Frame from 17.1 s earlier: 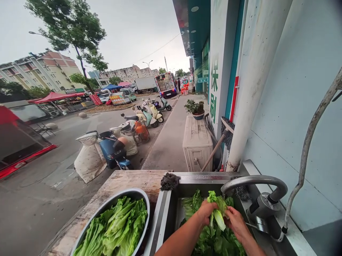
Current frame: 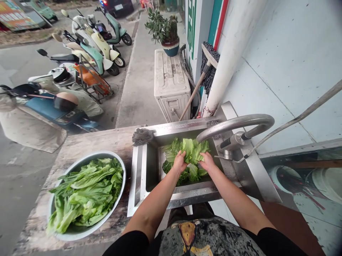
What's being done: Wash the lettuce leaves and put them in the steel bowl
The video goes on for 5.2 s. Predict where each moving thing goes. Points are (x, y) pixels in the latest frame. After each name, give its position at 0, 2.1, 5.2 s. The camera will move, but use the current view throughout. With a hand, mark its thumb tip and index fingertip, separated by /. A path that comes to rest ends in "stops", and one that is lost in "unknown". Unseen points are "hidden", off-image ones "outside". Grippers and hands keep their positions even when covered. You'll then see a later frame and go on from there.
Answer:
bunch of ruffled lettuce leaves: (192, 151) (188, 150) (152, 143)
left hand: (186, 152)/(182, 148) (188, 152)/(184, 149) (151, 155)/(149, 144)
right hand: (199, 153)/(200, 151) (190, 162)/(190, 149) (194, 166)/(196, 164)

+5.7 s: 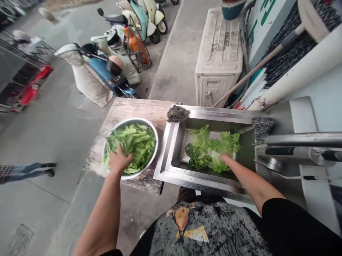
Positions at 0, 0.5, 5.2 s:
bunch of broad lettuce leaves: (222, 151) (215, 155) (219, 151)
left hand: (131, 152)/(115, 145) (184, 150)/(187, 139) (214, 151)/(213, 150)
right hand: (221, 160)/(221, 159) (215, 151)/(214, 150) (222, 143)/(223, 146)

